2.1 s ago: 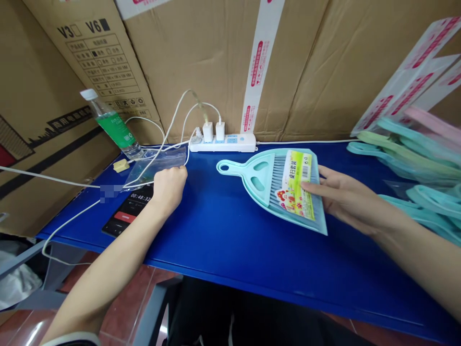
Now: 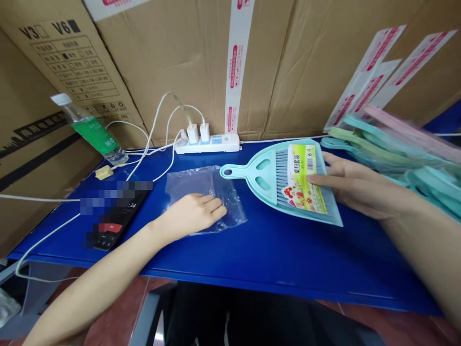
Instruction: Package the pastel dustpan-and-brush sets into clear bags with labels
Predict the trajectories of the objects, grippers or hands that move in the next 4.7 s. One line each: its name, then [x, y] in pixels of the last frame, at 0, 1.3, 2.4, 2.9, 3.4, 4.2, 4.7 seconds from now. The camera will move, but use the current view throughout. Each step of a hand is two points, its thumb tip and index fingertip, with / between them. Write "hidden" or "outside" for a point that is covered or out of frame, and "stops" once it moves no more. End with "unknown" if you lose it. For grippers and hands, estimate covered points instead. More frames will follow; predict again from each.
mint dustpan-and-brush set: [282, 181] [249, 203] [245, 206] [244, 205] [226, 208] [205, 208] [206, 208]
clear plastic bag: [204, 197] [213, 206] [211, 210] [211, 210] [211, 210] [219, 212] [220, 214]
yellow-green paper label: [304, 179] [269, 206] [265, 209] [262, 209] [244, 211] [222, 211] [222, 211]
left hand: [216, 207]/[216, 214] [232, 221]/[246, 217] [186, 196]/[186, 205] [190, 199]/[185, 208] [170, 195]/[170, 203] [154, 195]/[152, 200] [191, 219]/[189, 201]
right hand: [296, 175]/[290, 157] [264, 198]/[254, 181] [261, 201]/[254, 177] [258, 196]/[257, 174] [260, 204]/[256, 177] [259, 211]/[249, 207] [253, 221]/[238, 203]

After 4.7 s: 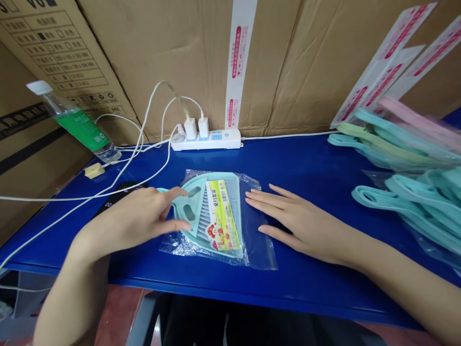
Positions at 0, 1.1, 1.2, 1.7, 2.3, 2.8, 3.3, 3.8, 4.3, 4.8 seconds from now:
mint dustpan-and-brush set: [204, 211] [231, 196] stops
clear plastic bag: [220, 218] [241, 217] [239, 216] [234, 214] stops
yellow-green paper label: [222, 214] [234, 207] [232, 206] [230, 206] stops
left hand: [187, 224]/[185, 203] [207, 203]/[208, 194] [203, 198]/[208, 190] [224, 229]/[229, 227] [234, 237]/[235, 221] [217, 229]/[232, 222] [209, 228]/[236, 221] [225, 235]/[229, 236] [211, 225]/[210, 235] [185, 235]/[206, 240]
right hand: [257, 226]/[239, 206] [282, 202]/[265, 192] [283, 207]/[265, 198] [271, 220]/[268, 227] [270, 217]/[271, 230] [270, 217]/[272, 230] [270, 215]/[274, 231] [270, 216]/[271, 231] [268, 213]/[278, 222] [264, 219]/[274, 215]

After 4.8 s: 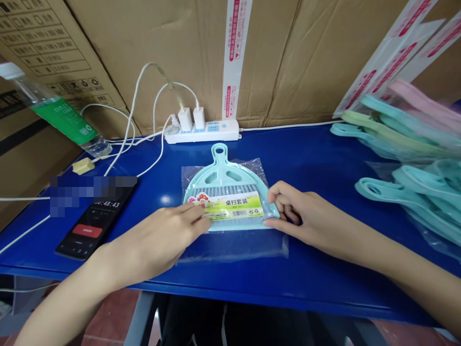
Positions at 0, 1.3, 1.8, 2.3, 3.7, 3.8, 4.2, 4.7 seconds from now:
mint dustpan-and-brush set: [225, 191] [237, 189] stops
clear plastic bag: [230, 210] [239, 206] [239, 206] [241, 204] [238, 194] stops
yellow-green paper label: [226, 206] [237, 204] [236, 203] [237, 203] [236, 201] stops
left hand: [180, 233]/[202, 238] [193, 222]/[204, 230] [190, 237]/[206, 236] [192, 223]/[190, 235] [204, 207]/[203, 214] [205, 205]/[202, 212] [205, 199]/[198, 208] [207, 200]/[199, 209]
right hand: [262, 214]/[273, 210] [282, 222]/[278, 235] [278, 240]/[273, 235] [281, 272]/[275, 236] [268, 215]/[281, 227] [266, 213]/[281, 226] [268, 207]/[281, 208] [274, 197]/[276, 196]

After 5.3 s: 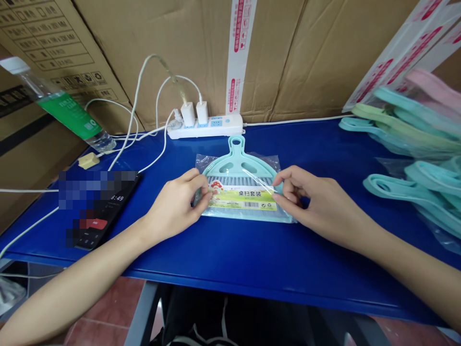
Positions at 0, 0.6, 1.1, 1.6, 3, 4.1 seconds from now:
left hand: [207, 193]/[204, 200] [206, 194]/[231, 197] [208, 199]/[233, 200] [209, 199]/[228, 201] [185, 193]/[207, 202] [185, 192]/[206, 203]
right hand: [275, 194]/[275, 190] [275, 196]/[276, 192] [273, 188]/[260, 186] [247, 208]/[236, 205] [263, 203]/[263, 210] [277, 199]/[280, 213]

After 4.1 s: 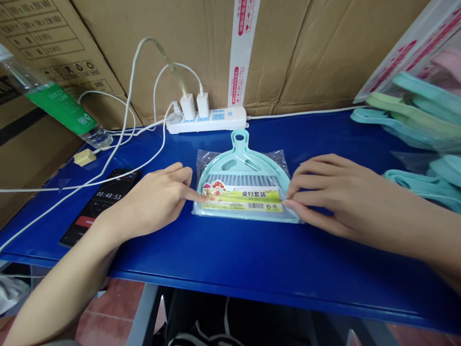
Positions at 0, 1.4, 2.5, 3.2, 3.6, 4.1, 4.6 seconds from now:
left hand: [186, 190]/[209, 201] [220, 207]/[226, 213] [216, 208]/[238, 203] [213, 206]/[242, 198] [215, 207]/[241, 204] [216, 208]/[241, 201] [219, 207]/[236, 204]
right hand: [287, 198]/[288, 212] [263, 211]/[249, 205] [287, 198]/[295, 196] [285, 199]/[312, 207] [291, 194]/[301, 196] [260, 205]/[251, 206] [260, 206]/[250, 205]

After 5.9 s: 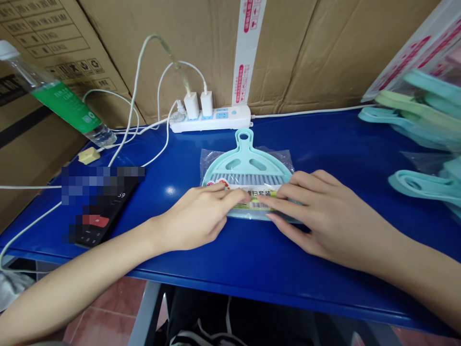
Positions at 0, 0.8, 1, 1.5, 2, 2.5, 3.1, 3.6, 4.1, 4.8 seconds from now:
left hand: [220, 208]/[245, 202] [220, 207]/[241, 202] [220, 202]/[233, 203] [213, 199]/[235, 196] [202, 191]/[223, 189] [189, 189]/[206, 189] [190, 191]/[207, 193] [202, 194]/[209, 200] [226, 213]/[235, 197] [225, 208]/[236, 197]
right hand: [270, 208]/[262, 204] [271, 207]/[265, 205] [271, 206]/[263, 205] [264, 210]/[254, 202] [260, 214]/[250, 203] [254, 222]/[239, 201] [264, 212]/[244, 202] [269, 212]/[248, 205] [273, 212]/[250, 206] [276, 206]/[257, 207]

